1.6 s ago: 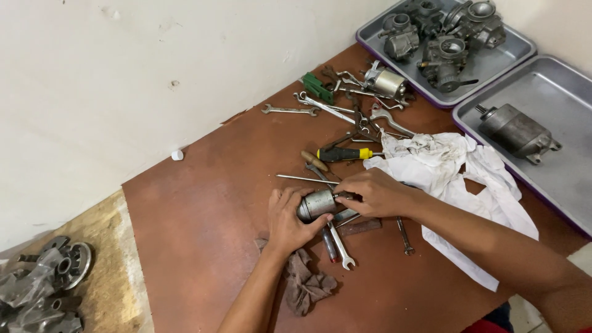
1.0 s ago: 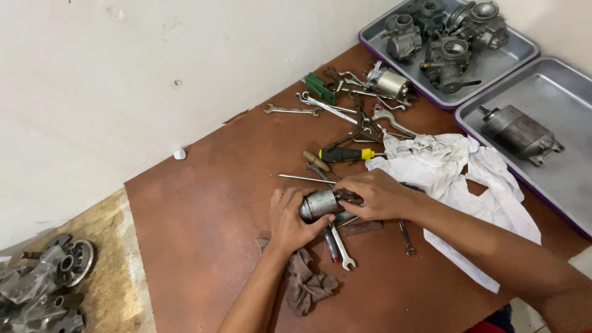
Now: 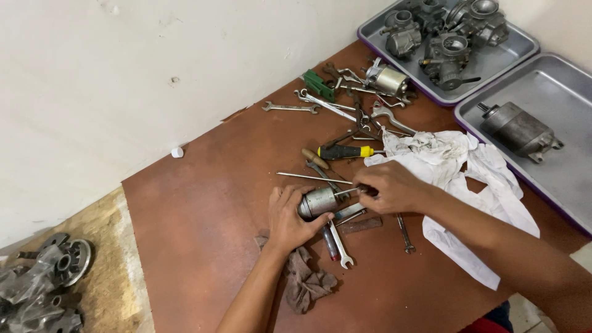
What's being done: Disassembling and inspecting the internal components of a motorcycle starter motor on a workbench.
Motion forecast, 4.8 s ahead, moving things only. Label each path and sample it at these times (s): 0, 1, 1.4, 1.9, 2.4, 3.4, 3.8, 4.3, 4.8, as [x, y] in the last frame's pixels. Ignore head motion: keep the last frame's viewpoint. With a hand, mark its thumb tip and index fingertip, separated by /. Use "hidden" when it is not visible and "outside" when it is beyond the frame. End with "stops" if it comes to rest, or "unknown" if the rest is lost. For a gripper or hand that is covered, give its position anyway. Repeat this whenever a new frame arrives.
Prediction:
silver cylindrical starter motor housing: [321, 200] [321, 200] [323, 199] [327, 198] [329, 197] [305, 179] [304, 179] [302, 181] [273, 172]
aluminium starter motor end cap: [304, 208] [304, 207] [306, 207] [309, 207] [308, 206] [286, 194] [283, 193] [283, 195] [272, 195]
long thin through bolt: [346, 191] [346, 210] [346, 218] [346, 218] [346, 218] hidden hidden hidden hidden
left hand: [329, 216]/[313, 189] [330, 218]/[312, 185] [325, 218]/[313, 185] [332, 222]/[317, 186] [330, 222]/[316, 186] [312, 198]/[291, 177] [310, 197]/[291, 177] [300, 195]/[289, 178] [258, 181]/[270, 182]
right hand: [358, 189]/[358, 187] [334, 216]/[324, 181] [336, 210]/[324, 182] [343, 204]/[326, 180] [342, 207]/[327, 181] [340, 218]/[341, 220] [337, 228]/[335, 222] [329, 218]/[315, 213] [331, 218]/[322, 214]

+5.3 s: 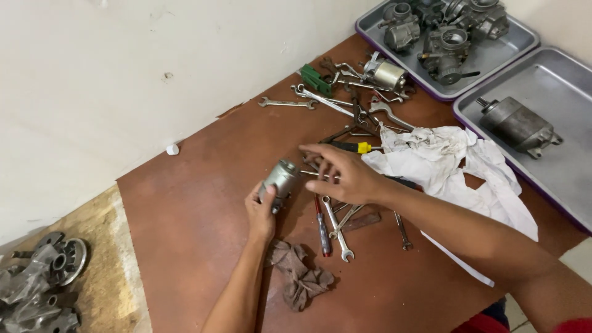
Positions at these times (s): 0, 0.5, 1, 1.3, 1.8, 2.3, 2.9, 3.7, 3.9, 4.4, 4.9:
silver cylindrical starter motor housing: [282, 176] [313, 192] [305, 194] [317, 172] [328, 160] [332, 158] [333, 157] [330, 162] [338, 167] [346, 174] [347, 172]
aluminium starter motor end cap: [271, 196] [288, 199] [288, 194] [297, 170] [311, 154] [317, 152] [314, 154] [308, 157] [276, 154] [255, 154] [268, 164]
left hand: [272, 185]/[274, 182] [296, 195]/[283, 165] [256, 168]/[267, 156] [232, 147]/[259, 124] [238, 142]/[274, 100] [283, 133]/[313, 107] [261, 146]/[289, 120] [258, 127]/[279, 130] [235, 127]/[248, 132] [216, 129]/[225, 132] [256, 139]/[252, 133]
right hand: [312, 185]/[305, 147] [309, 216]/[295, 186] [292, 220]/[284, 174] [296, 194]/[302, 151] [306, 178]/[307, 144] [306, 175]/[313, 153] [309, 173]/[316, 150] [311, 180]/[322, 153] [317, 183]/[326, 158] [322, 191]/[325, 158] [322, 183]/[327, 155]

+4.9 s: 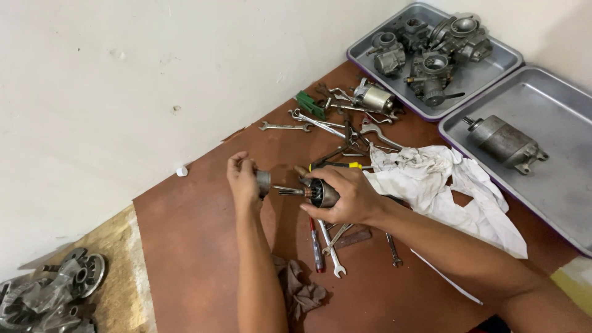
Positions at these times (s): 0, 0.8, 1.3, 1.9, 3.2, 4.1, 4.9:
silver cylindrical starter motor housing: [327, 193] [331, 195] [326, 184] [327, 182] [331, 177] [317, 173] [305, 193]
aluminium starter motor end cap: [262, 182] [269, 171] [262, 196] stops
motor armature with shaft: [305, 191] [313, 193] [307, 179] [309, 179] [305, 175] [318, 156] [325, 184]
left hand: [252, 159]/[248, 153] [279, 167]/[268, 169] [244, 151]/[282, 143] [300, 183]/[299, 172] [302, 165]/[299, 160] [338, 176]/[319, 153] [322, 214]/[307, 180]
right hand: [304, 203]/[308, 177] [306, 202]/[313, 175] [305, 188]/[314, 164] [304, 192]/[314, 164] [315, 173]/[315, 174] [321, 151]/[318, 151] [325, 198]/[316, 182]

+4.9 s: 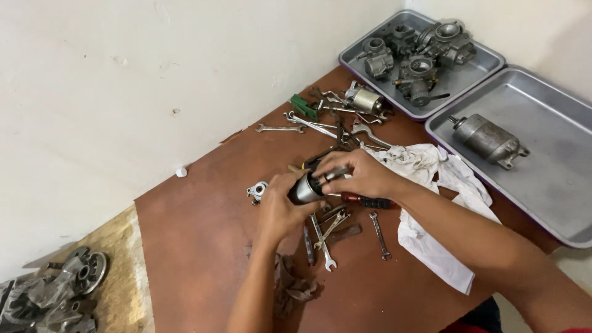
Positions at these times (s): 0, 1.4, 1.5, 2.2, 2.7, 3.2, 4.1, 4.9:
silver cylindrical starter motor housing: [304, 190] [228, 225] [248, 220] [275, 220] [271, 216] [275, 217] [276, 210] [264, 210]
motor armature with shaft: [323, 179] [345, 199] [343, 195] [336, 204] [318, 200] [296, 219] [299, 216] [297, 221]
left hand: [321, 209]/[307, 177] [246, 231]/[230, 209] [267, 230]/[249, 205] [284, 234]/[274, 207] [284, 236]/[264, 201] [300, 242]/[281, 194] [300, 236]/[295, 204] [301, 232]/[294, 207]
right hand: [323, 193]/[314, 178] [364, 202]/[370, 193] [358, 199]/[367, 186] [354, 208]/[354, 191] [332, 206]/[333, 192] [306, 220]/[305, 209] [307, 218]/[305, 206] [326, 220]/[326, 213]

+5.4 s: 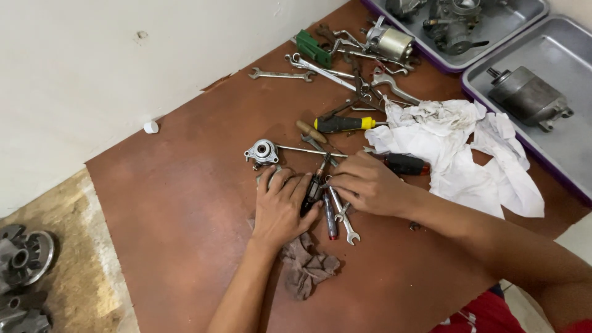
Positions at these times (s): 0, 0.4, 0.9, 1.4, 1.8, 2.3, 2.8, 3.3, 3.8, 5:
strip of sandpaper: [353, 196] [340, 190] [323, 180] [326, 174] [314, 186] [310, 188] [310, 187] [309, 194] [316, 171] [315, 177]
right hand: [333, 184]/[332, 184] [321, 190]/[314, 188] [331, 183]/[320, 178] [335, 178]/[327, 169] [324, 190]/[316, 186] [316, 195]/[313, 194] [314, 192]/[315, 194] [314, 203]/[312, 200] [324, 173]/[321, 169] [320, 179]/[316, 178]

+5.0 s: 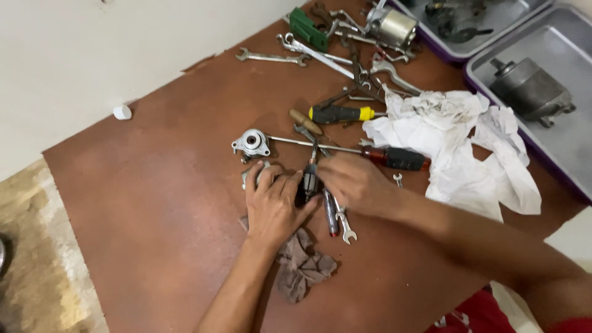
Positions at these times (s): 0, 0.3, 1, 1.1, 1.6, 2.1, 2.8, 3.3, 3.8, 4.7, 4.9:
strip of sandpaper: [314, 169] [316, 163] [306, 184] [310, 174] [307, 182] [308, 181] [307, 191] [306, 191] [308, 180] stops
right hand: [321, 172]/[316, 171] [326, 172]/[322, 165] [316, 192]/[309, 186] [317, 179]/[312, 175] [319, 191]/[308, 185] [319, 186]/[308, 185] [317, 199]/[310, 194] [311, 199]/[306, 193] [319, 193]/[312, 186] stops

